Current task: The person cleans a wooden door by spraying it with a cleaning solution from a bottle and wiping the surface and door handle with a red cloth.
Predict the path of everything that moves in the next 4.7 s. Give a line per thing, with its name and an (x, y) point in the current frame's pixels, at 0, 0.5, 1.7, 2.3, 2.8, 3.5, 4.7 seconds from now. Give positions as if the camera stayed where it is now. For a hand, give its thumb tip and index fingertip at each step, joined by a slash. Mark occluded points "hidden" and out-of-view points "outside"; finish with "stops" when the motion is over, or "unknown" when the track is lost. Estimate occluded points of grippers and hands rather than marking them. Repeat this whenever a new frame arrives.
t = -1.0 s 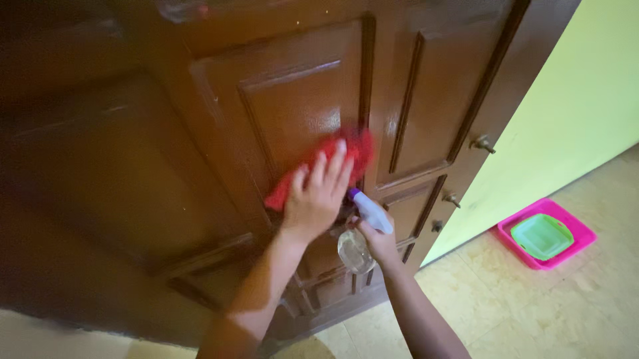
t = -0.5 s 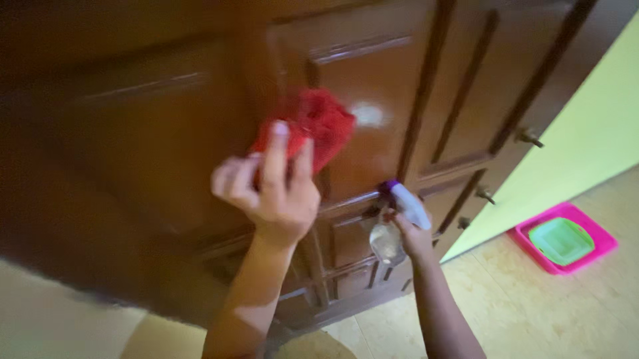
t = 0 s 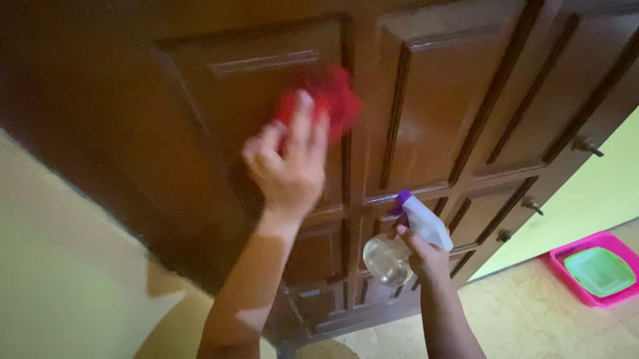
red cloth: (315, 112) (274, 115) (204, 175) (173, 168) (163, 144) (237, 203) (259, 226)
clear spray bottle with purple nozzle: (400, 245) (387, 261) (343, 273) (306, 275) (291, 257) (299, 273) (322, 271)
left hand: (310, 140)/(318, 116) (284, 142)/(288, 122) (210, 202)/(210, 182) (184, 189)/(177, 166) (181, 174)/(170, 149) (236, 212)/(240, 196) (241, 223)/(251, 192)
right hand: (405, 232)/(406, 202) (385, 246)/(388, 219) (344, 261)/(345, 229) (307, 262)/(306, 231) (288, 245)/(288, 217) (295, 254)/(295, 228) (317, 262)/(312, 239)

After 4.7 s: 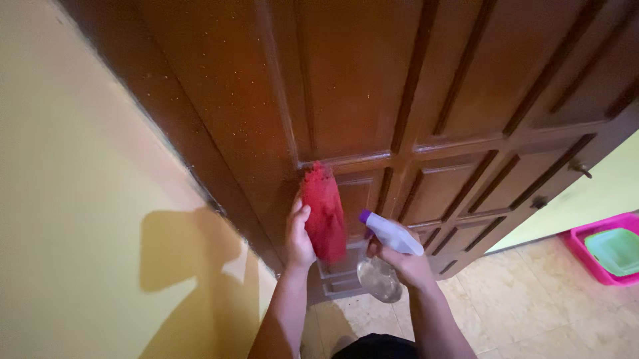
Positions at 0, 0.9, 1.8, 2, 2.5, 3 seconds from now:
red cloth: (323, 211) (306, 188) (270, 163) (306, 204) (308, 204) (306, 194)
clear spray bottle with purple nozzle: (382, 260) (365, 262) (377, 256) (373, 251) (397, 218) (407, 219)
left hand: (307, 209)/(313, 177) (309, 198)/(310, 186) (279, 188)/(278, 173) (308, 211)/(310, 203) (304, 222)/(308, 209) (304, 207)/(304, 195)
right hand: (378, 250)/(371, 227) (361, 250)/(352, 224) (374, 243)/(372, 212) (375, 237)/(374, 211) (390, 212)/(395, 183) (398, 212)/(398, 185)

